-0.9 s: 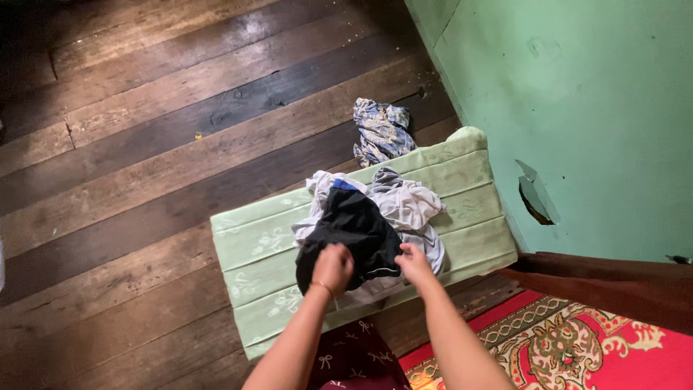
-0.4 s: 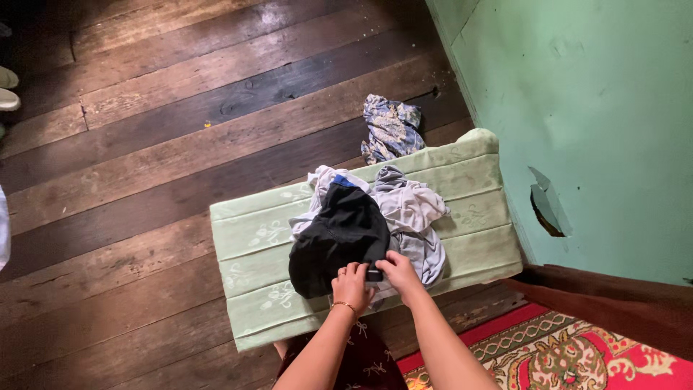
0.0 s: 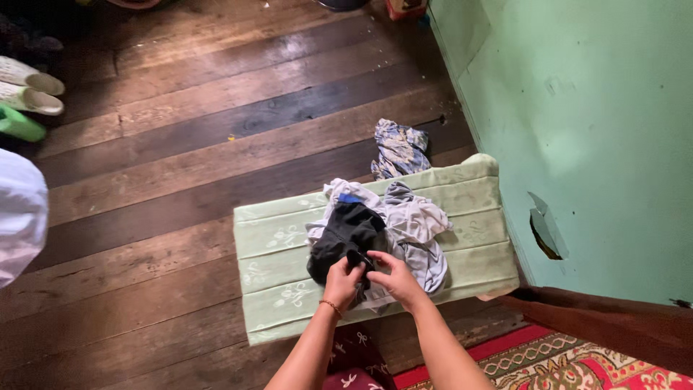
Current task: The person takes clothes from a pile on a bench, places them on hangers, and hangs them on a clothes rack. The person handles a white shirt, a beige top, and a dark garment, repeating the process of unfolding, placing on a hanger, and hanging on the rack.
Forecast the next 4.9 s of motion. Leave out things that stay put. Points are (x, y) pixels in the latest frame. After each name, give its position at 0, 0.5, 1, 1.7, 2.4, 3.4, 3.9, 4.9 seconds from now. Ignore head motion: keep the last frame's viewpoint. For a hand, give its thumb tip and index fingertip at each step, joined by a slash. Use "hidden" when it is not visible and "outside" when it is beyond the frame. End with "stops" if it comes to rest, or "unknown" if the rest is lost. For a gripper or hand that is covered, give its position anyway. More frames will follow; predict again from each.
black garment with blue trim: (346, 242) (348, 285) (353, 295) (339, 300) (353, 292) (336, 281) (330, 287) (346, 272)
left hand: (364, 265)/(365, 264) (325, 271)/(331, 272) (338, 294)/(342, 282) (323, 278)/(335, 273) (340, 312)/(334, 286) (305, 270)/(316, 273) (307, 270)/(320, 264) (314, 283)/(307, 277)
right hand: (371, 274)/(368, 255) (375, 270)/(368, 269) (379, 267)/(366, 269) (359, 290)/(360, 284) (380, 271)/(374, 271) (363, 284)/(364, 280) (356, 292)/(355, 279) (396, 257)/(392, 256)

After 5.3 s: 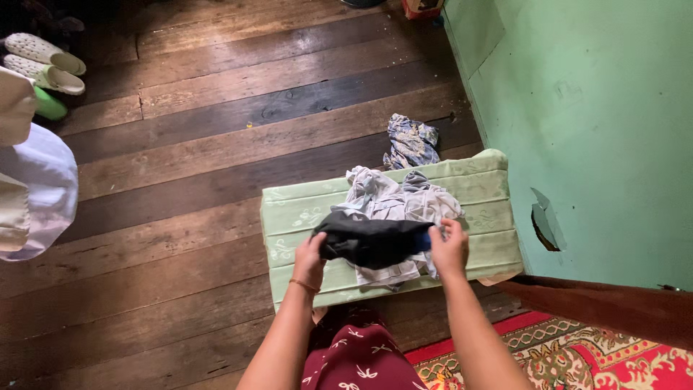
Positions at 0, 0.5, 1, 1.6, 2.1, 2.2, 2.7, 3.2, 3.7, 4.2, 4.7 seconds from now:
black garment with blue trim: (374, 239) (358, 242) (348, 256) (362, 260) (368, 239) (367, 240) (353, 244) (365, 247) (361, 235) (356, 247) (378, 229)
left hand: (323, 235)/(327, 233) (351, 241)/(351, 221) (351, 235)/(345, 214) (353, 261)/(350, 263) (338, 233)/(351, 228) (340, 230)/(352, 225) (323, 231)/(335, 228) (349, 244)/(355, 238) (341, 223)/(355, 226) (348, 224)/(359, 227) (384, 277)/(382, 268)
right hand: (432, 229)/(438, 225) (371, 257)/(370, 246) (368, 256)/(366, 247) (374, 242)/(371, 242) (397, 227)/(400, 227) (392, 229)/(396, 222) (380, 239)/(379, 238) (387, 239)/(384, 237) (384, 234)/(381, 238) (378, 253)/(374, 249) (434, 248)/(432, 244)

